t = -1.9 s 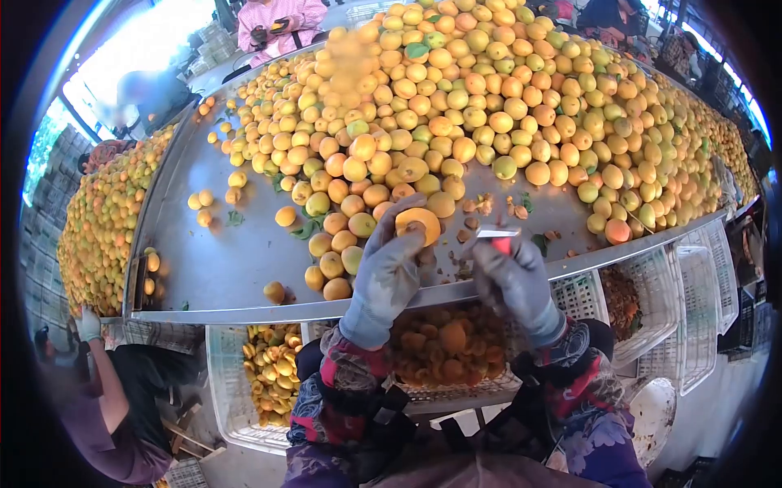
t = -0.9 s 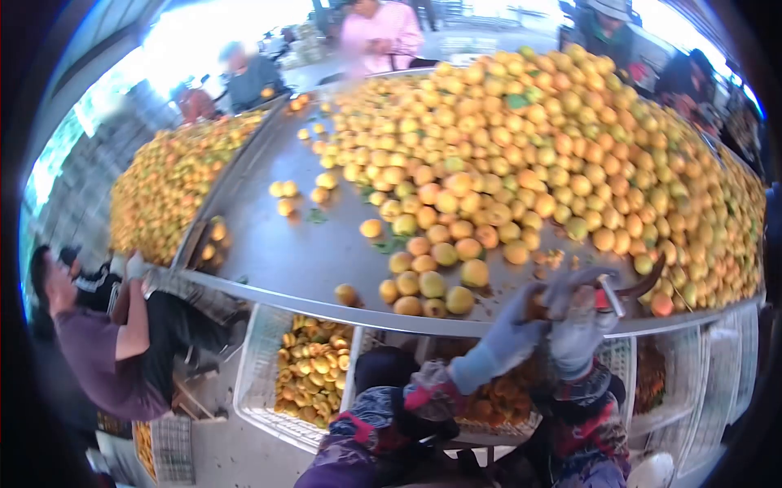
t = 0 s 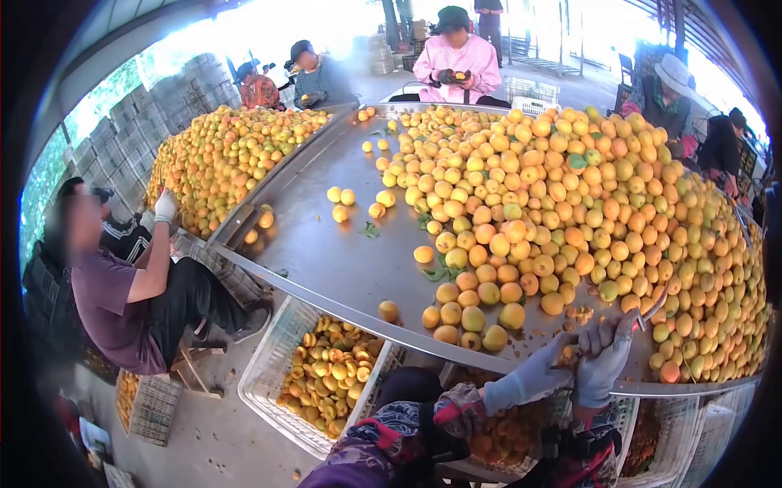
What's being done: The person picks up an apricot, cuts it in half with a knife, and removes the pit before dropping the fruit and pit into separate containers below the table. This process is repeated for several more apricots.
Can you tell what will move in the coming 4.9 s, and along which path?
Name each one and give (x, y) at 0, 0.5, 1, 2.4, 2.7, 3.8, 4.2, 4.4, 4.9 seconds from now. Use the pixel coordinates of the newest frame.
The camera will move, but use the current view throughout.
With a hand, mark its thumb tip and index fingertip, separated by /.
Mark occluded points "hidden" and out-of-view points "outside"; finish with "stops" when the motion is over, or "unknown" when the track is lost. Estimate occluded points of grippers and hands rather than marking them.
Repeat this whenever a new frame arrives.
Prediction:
curved knife with red handle: (638, 321) (636, 329) (641, 321) (626, 331) (622, 312) (592, 338) (621, 320) (623, 321) (607, 326)
left hand: (569, 373)/(579, 336) (567, 344)/(571, 331) (572, 380)/(582, 334) (579, 364)/(590, 333) (563, 331)/(569, 313) (540, 326)/(549, 313) (550, 309)/(556, 288) (552, 309)/(561, 285) (569, 323)/(574, 290)
right hand: (638, 314)/(616, 326) (628, 316)/(611, 327) (643, 317)/(617, 338) (629, 321)/(613, 341) (602, 319)/(593, 320) (581, 363)/(573, 346) (607, 326)/(595, 329) (608, 329)/(596, 329) (608, 335)/(592, 337)

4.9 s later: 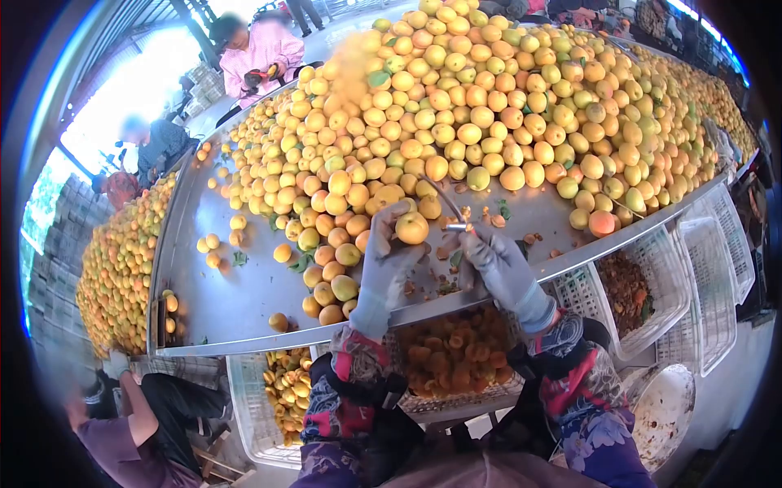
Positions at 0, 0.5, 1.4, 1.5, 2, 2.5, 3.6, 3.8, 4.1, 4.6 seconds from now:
curved knife with red handle: (462, 227) (420, 256) (410, 262) (407, 262) (410, 266) stops
yellow apricot: (412, 228) (401, 241) (392, 243) (383, 243) (386, 248) (390, 247) (381, 246) (383, 246) (375, 245) (374, 243)
left hand: (422, 246)/(408, 209) (401, 253)/(400, 219) (380, 251)/(398, 237) (369, 253)/(384, 230) (372, 257)/(383, 225) (372, 255)/(377, 224) (381, 256)/(374, 223) (359, 250)/(377, 222) (365, 252)/(367, 218) (372, 254)/(361, 221)
right hand: (468, 237)/(453, 247) (427, 267)/(431, 280) (408, 275)/(411, 259) (405, 278)/(408, 262) (408, 283)/(416, 271) (406, 281)/(420, 274) (405, 284)/(424, 273) (407, 282)/(425, 270) (404, 287)/(417, 275) (409, 280)/(423, 274)

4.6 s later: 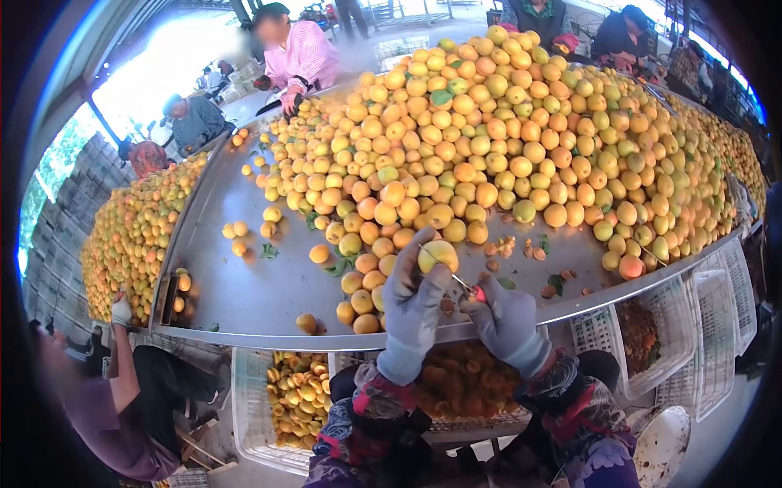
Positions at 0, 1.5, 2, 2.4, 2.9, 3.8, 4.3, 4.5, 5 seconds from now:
curved knife with red handle: (468, 288) (517, 252) (527, 242) (523, 253) (478, 215) (550, 255) (524, 266) (551, 229) (557, 227)
yellow apricot: (437, 259) (473, 281) (458, 274) (450, 269) (444, 281) (485, 292) stops
left hand: (442, 269)/(430, 235) (466, 277)/(478, 252) (442, 267)/(466, 255) (430, 259)/(460, 253) (440, 277)/(449, 251) (492, 307)/(495, 273) stops
right hand: (467, 300)/(479, 295) (500, 270)/(490, 260) (524, 259)/(498, 262) (527, 252)/(500, 271) (470, 229)/(446, 238) (512, 261)/(515, 249) (512, 256)/(516, 246) (532, 230)/(521, 236) (549, 222)/(525, 235)

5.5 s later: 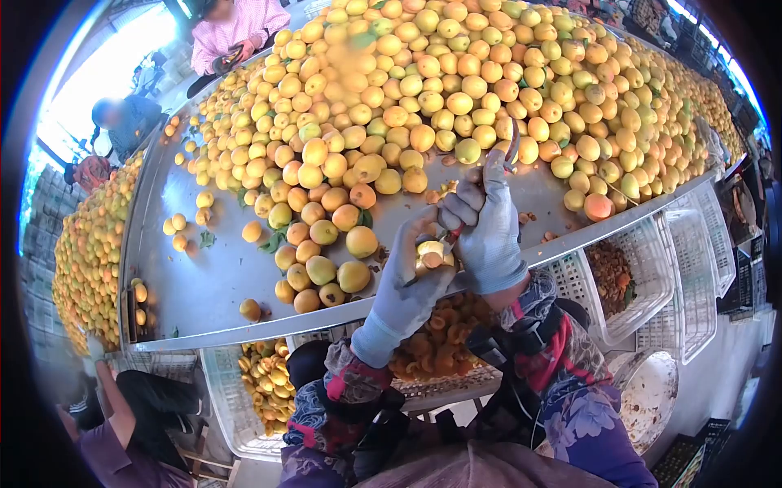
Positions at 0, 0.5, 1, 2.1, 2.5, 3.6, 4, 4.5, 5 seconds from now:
curved knife with red handle: (502, 170) (520, 156) (534, 180) (505, 167) (504, 152) (437, 198) (448, 179) (413, 238) (417, 220)
yellow apricot: (433, 257) (419, 246) (427, 256) (425, 262) (431, 265) (405, 252) stops
left hand: (446, 268)/(434, 217) (424, 261)/(423, 217) (434, 276)/(436, 232) (445, 276)/(437, 235) (449, 283)/(435, 242) (411, 244)/(411, 212) (415, 259)/(407, 217) (415, 263)/(416, 225) (411, 256)/(414, 219)
right hand: (505, 154)/(477, 179) (507, 153)/(478, 177) (506, 196)/(478, 199) (516, 179)/(462, 209) (525, 151)/(484, 185) (423, 224)/(420, 208) (429, 201)/(435, 192) (427, 251)/(433, 228) (419, 241)/(432, 220)

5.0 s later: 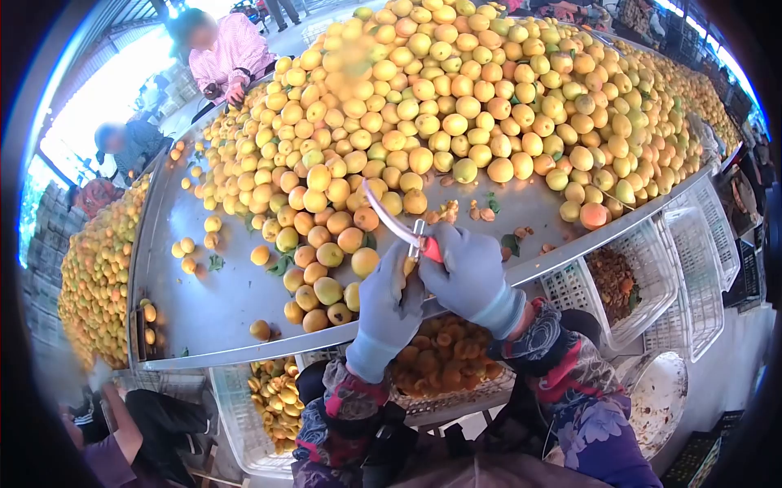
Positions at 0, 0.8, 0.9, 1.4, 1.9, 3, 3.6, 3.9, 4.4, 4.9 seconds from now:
curved knife with red handle: (417, 240) (467, 201) (469, 198) (467, 200) (469, 205) (406, 265) (410, 265) (412, 262) (415, 258) (405, 242)
yellow apricot: (409, 268) (360, 269) (338, 279) hidden hidden hidden hidden hidden hidden hidden
yellow apricot: (365, 262) (365, 262) (365, 262) (365, 262) (372, 259) (378, 258) (381, 262) (382, 263) (385, 262) (380, 248)
left hand: (412, 274)/(414, 239) (339, 256)/(375, 244) (313, 268)/(348, 257) (238, 378)/(232, 367) (375, 274)/(368, 243) (391, 279)/(387, 235) (397, 279)/(387, 243) (401, 276)/(390, 244) (406, 275)/(394, 246) (402, 255)/(382, 234)
right hand: (419, 260)/(431, 240) (454, 224)/(452, 213) (456, 224)/(454, 214) (453, 222)/(453, 215) (467, 216)/(455, 226) (426, 278)/(408, 289) (408, 295)/(417, 267) (410, 288)/(423, 262) (411, 285)/(426, 263) (424, 247)/(433, 231)

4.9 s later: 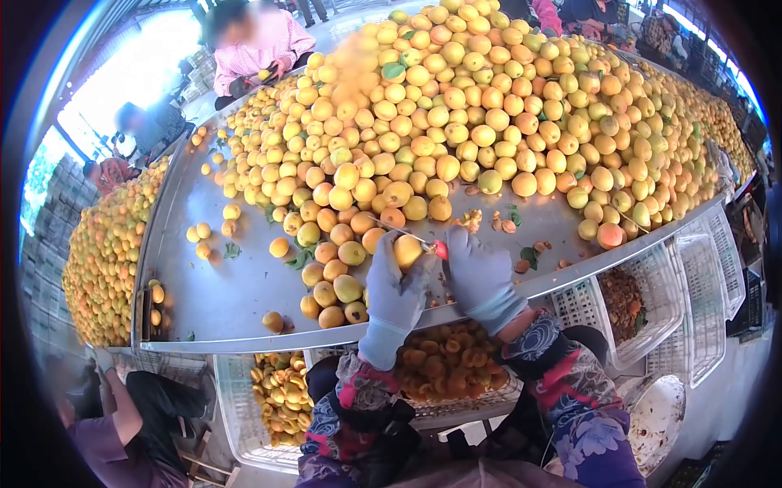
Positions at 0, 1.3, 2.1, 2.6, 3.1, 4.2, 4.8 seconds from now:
curved knife with red handle: (430, 246) (433, 276) (424, 274) (421, 283) (422, 280) (447, 225) (440, 247)
yellow apricot: (407, 250) (406, 257) (393, 249) (383, 250) (389, 251) (418, 266) hidden
left hand: (428, 259)/(411, 237) (410, 274)/(405, 229) (388, 254)/(383, 220) (373, 249)/(375, 224) (370, 245)/(384, 231) (401, 259)/(417, 238) (417, 257)/(430, 251)
right hand: (448, 253)/(458, 238) (430, 294)/(440, 278) (419, 293)/(436, 283) (416, 299)/(434, 291) (418, 297)/(439, 285) (439, 245)/(435, 243) (427, 249)/(433, 251)

